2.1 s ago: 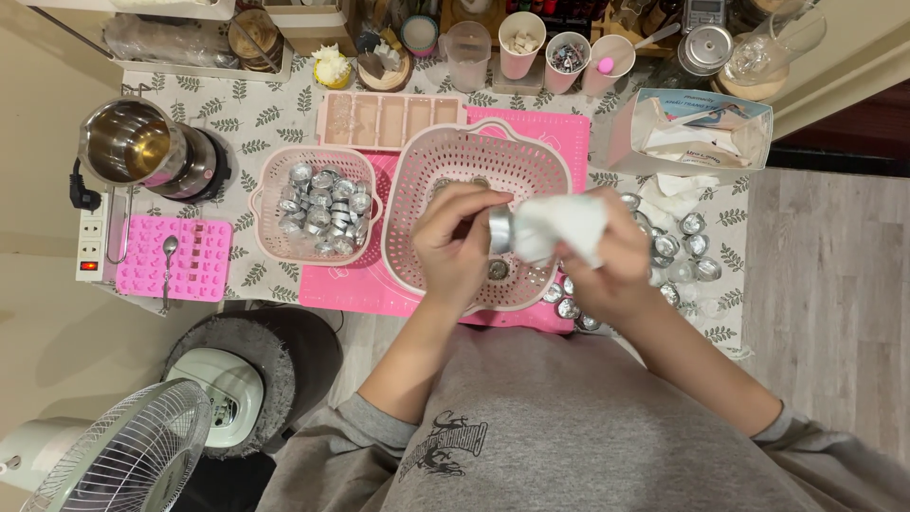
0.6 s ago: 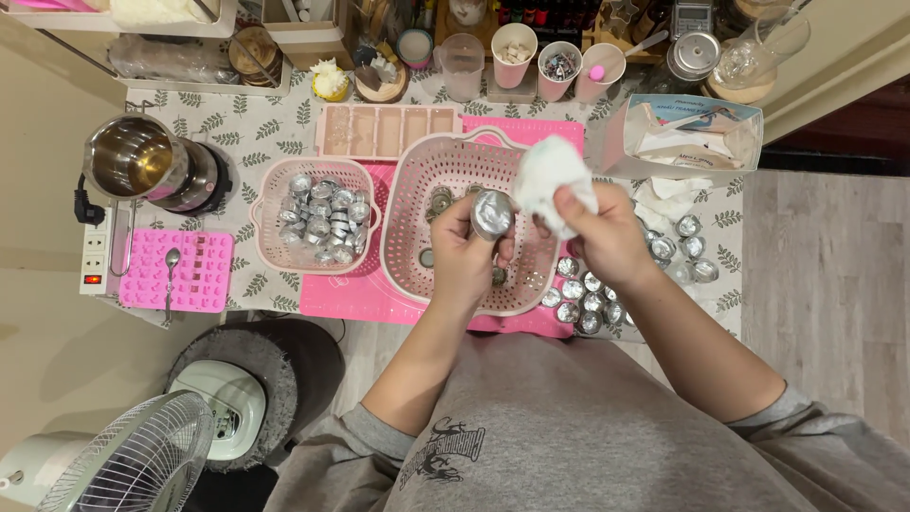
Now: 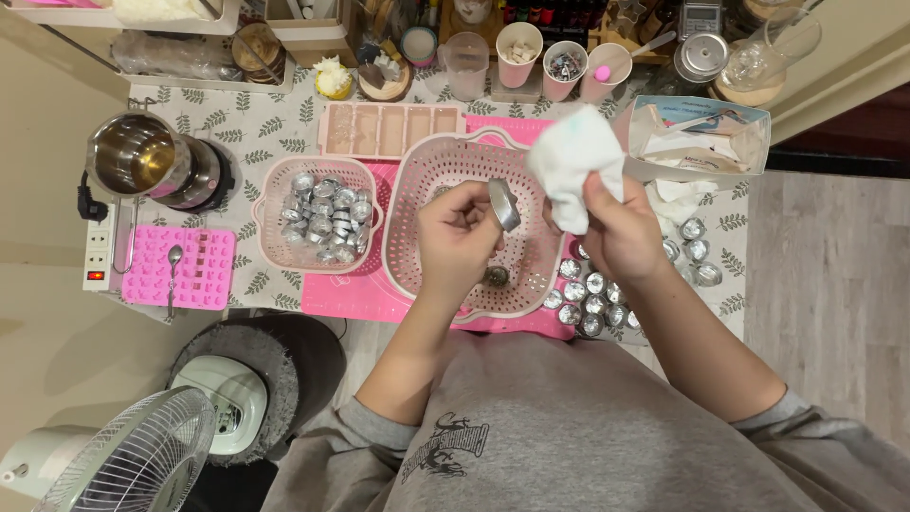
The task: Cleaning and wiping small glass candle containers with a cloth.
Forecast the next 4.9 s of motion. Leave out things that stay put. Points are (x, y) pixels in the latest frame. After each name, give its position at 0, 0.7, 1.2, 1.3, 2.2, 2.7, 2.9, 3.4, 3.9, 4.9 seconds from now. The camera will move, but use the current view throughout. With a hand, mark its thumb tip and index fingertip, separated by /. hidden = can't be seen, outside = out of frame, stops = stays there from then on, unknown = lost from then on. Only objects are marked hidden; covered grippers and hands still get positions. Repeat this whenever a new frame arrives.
small aluminium tealight cup: (503, 203) (472, 192) (488, 194) (490, 199) (516, 209) (520, 204) (538, 209) (551, 210) (592, 244) hidden
crumpled white tissue: (576, 164) (521, 223) (521, 206) (524, 200) (576, 179) (556, 218) (559, 213) (661, 221) (711, 263) (691, 257)
left hand: (500, 206)/(502, 202) (478, 189)/(488, 189) (485, 195)/(480, 170) (495, 209)/(488, 173) (504, 204)/(506, 186) (507, 196)/(502, 181) (525, 203)/(521, 188) (540, 200)/(540, 188) (598, 242)/(588, 238) (541, 259)/(536, 252)
right hand: (595, 175)/(562, 177) (550, 227)/(530, 213) (499, 231)/(519, 199) (499, 214)/(521, 198) (608, 162)/(571, 180) (571, 196)/(551, 216) (569, 186)/(549, 219) (651, 207)/(640, 207) (713, 249)/(690, 249) (685, 249)/(670, 253)

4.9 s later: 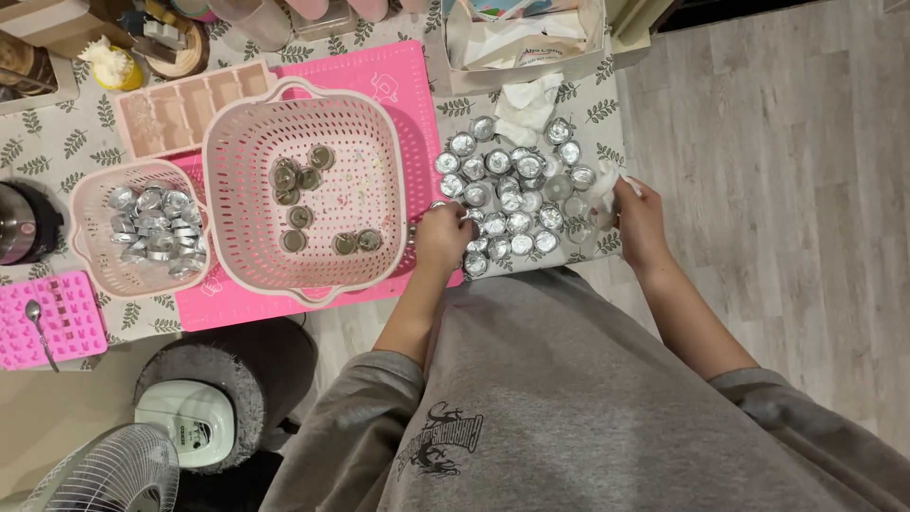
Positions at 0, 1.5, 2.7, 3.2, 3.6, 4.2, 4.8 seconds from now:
crumpled white tissue: (606, 192) (518, 125) (459, 134) stops
folded white tissue: hidden hidden (491, 71) (475, 72) outside (385, 135) (307, 138)
left hand: (466, 222)/(461, 215) (444, 196)/(448, 186) (421, 224)/(425, 213) (412, 224)/(417, 212) (415, 191)/(409, 168) (326, 176)/(345, 176) (286, 195)/(334, 180)
right hand: (613, 176)/(600, 183) (553, 132)/(554, 132) (504, 123)/(512, 121) (495, 60)/(489, 53) outside (452, 78)/(446, 85) (335, 194)/(328, 137)

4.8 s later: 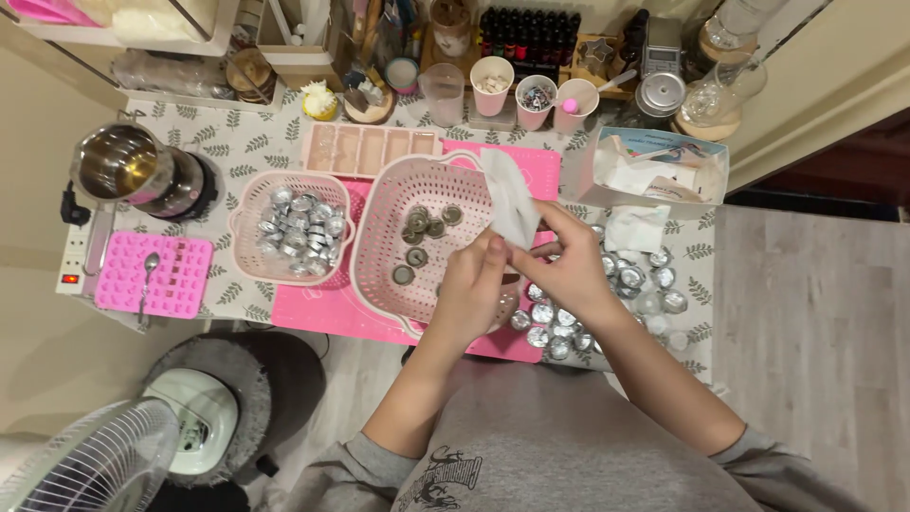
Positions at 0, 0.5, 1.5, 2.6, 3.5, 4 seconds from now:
folded white tissue: (510, 199) (533, 230) (510, 265) (495, 242) (529, 229) (528, 228)
left hand: (499, 235)/(514, 234) (502, 242)/(494, 214) (454, 226)/(483, 221) (483, 258)/(487, 256) (398, 251)/(386, 231) (335, 280)/(334, 271)
right hand: (514, 244)/(521, 202) (553, 210)/(538, 209) (524, 240)/(512, 232) (504, 224)/(495, 227) (539, 213)/(533, 211) (537, 211)/(531, 206)

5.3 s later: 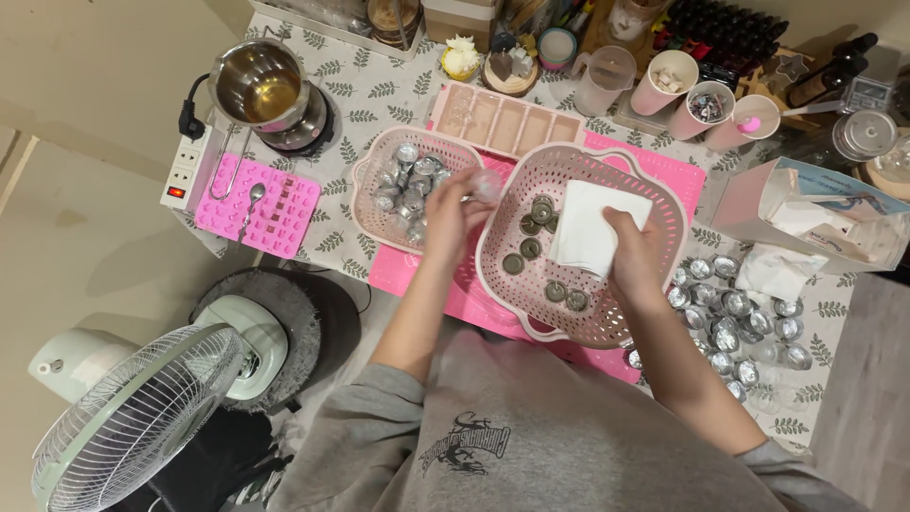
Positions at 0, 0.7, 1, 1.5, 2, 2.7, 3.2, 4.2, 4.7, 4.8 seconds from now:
folded white tissue: (597, 228) (634, 223) (663, 212) (596, 246) (577, 261) (597, 270) (657, 238) (605, 251) stops
small clear candle cup: (483, 186) (570, 209) (579, 228) (569, 236) hidden hidden (572, 251) hidden hidden hidden
left hand: (464, 183)/(475, 170) (585, 233)/(583, 160) (602, 256)/(605, 171) (586, 255)/(569, 155) (591, 250)/(574, 160) (598, 261)/(628, 203) (613, 272)/(590, 235) (601, 263)/(596, 223) (596, 255)/(597, 219) (600, 262)/(598, 225)
right hand: (611, 210)/(605, 201) (654, 218)/(649, 199) (697, 221)/(695, 202) (601, 277)/(583, 240) (578, 273)/(560, 240) (604, 279)/(579, 266) (695, 253)/(669, 229) (592, 291)/(577, 248) (592, 293)/(582, 242) (597, 291)/(587, 240)

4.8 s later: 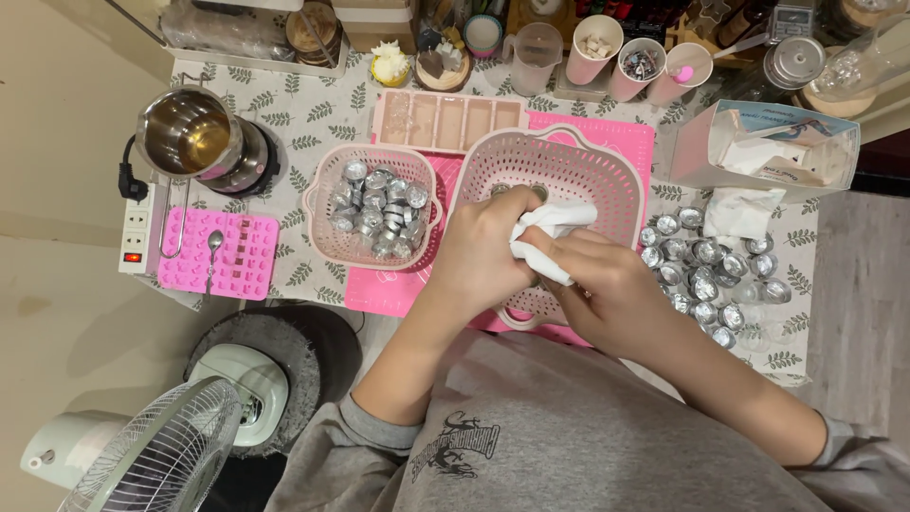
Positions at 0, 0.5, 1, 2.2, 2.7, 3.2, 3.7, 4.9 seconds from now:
folded white tissue: (546, 233) (548, 238) (545, 236) (547, 265) (527, 245) (520, 233) (541, 207) (552, 229)
left hand: (549, 243)/(539, 206) (551, 244)/(540, 212) (546, 252)/(540, 222) (537, 250)/(534, 224) (529, 221)/(515, 205) (528, 237)/(522, 225) (553, 230)/(533, 207) (537, 229)/(530, 206)
right hand: (549, 272)/(526, 224) (562, 282)/(531, 233) (552, 274)/(519, 239) (543, 270)/(565, 293) (565, 253)/(539, 260) (537, 298)/(507, 220) (598, 305)/(525, 273) (563, 263)/(532, 261)

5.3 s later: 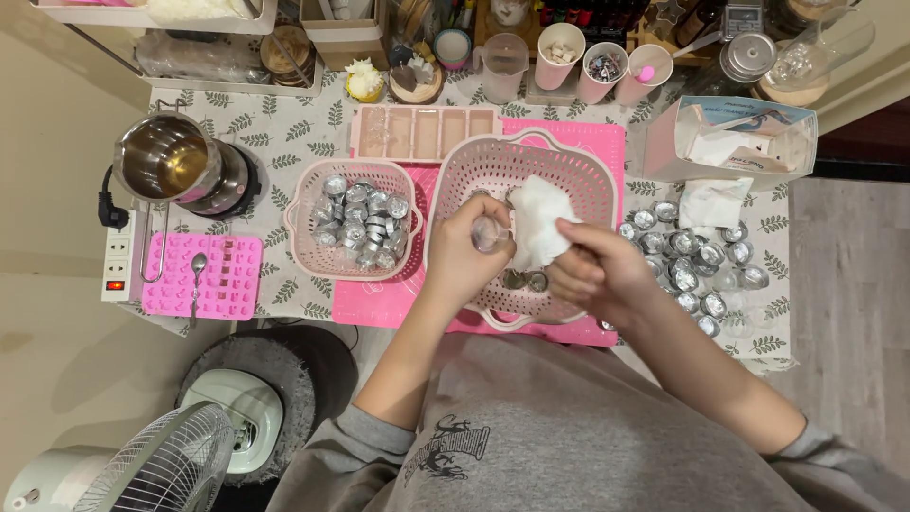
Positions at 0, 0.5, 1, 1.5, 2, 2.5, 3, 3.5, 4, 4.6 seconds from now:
folded white tissue: (540, 222) (568, 216) (581, 212) (559, 228) (558, 243) (536, 225) (554, 211) (569, 231) (586, 222) (576, 235)
small clear candle cup: (488, 233) (516, 257) (518, 255) (522, 249) (522, 254) hidden hidden hidden (581, 216) hidden
left hand: (510, 240)/(503, 223) (553, 288)/(564, 240) (553, 269)/(540, 196) (543, 258)/(510, 147) (534, 260)/(514, 150) (553, 253)/(504, 166) (547, 237)/(553, 240) (575, 257)/(558, 222) (548, 260)/(547, 216) (573, 234)/(568, 214)
right hand: (568, 224)/(605, 268) (601, 234)/(581, 219) (585, 217)/(570, 207) (621, 204)/(575, 220) (567, 233)/(545, 217) (549, 231)/(536, 214) (572, 218)/(563, 204) (589, 229)/(572, 202) (580, 220)/(569, 206) (565, 221)/(559, 218)

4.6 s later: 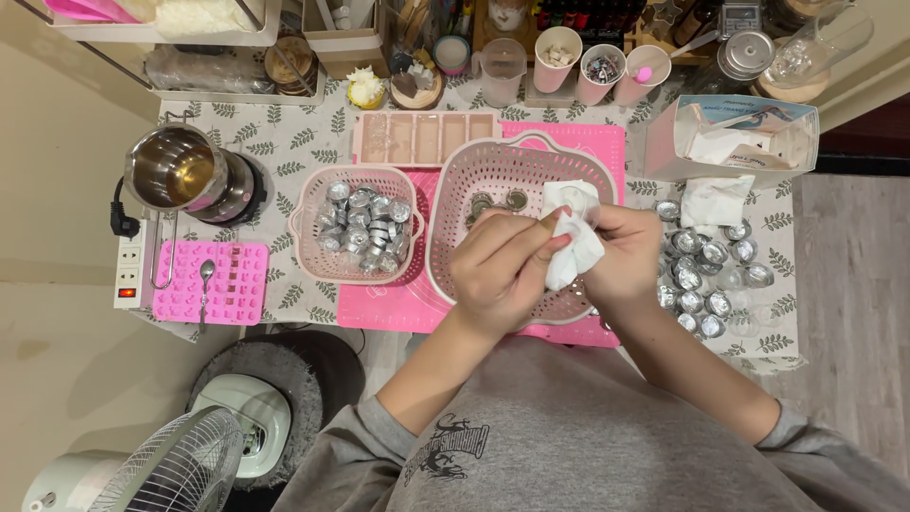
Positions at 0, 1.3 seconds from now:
folded white tissue: (572, 235) (551, 221)
left hand: (566, 234)/(561, 214) (538, 216)/(515, 216)
right hand: (562, 221)/(556, 219) (559, 205)/(568, 194)

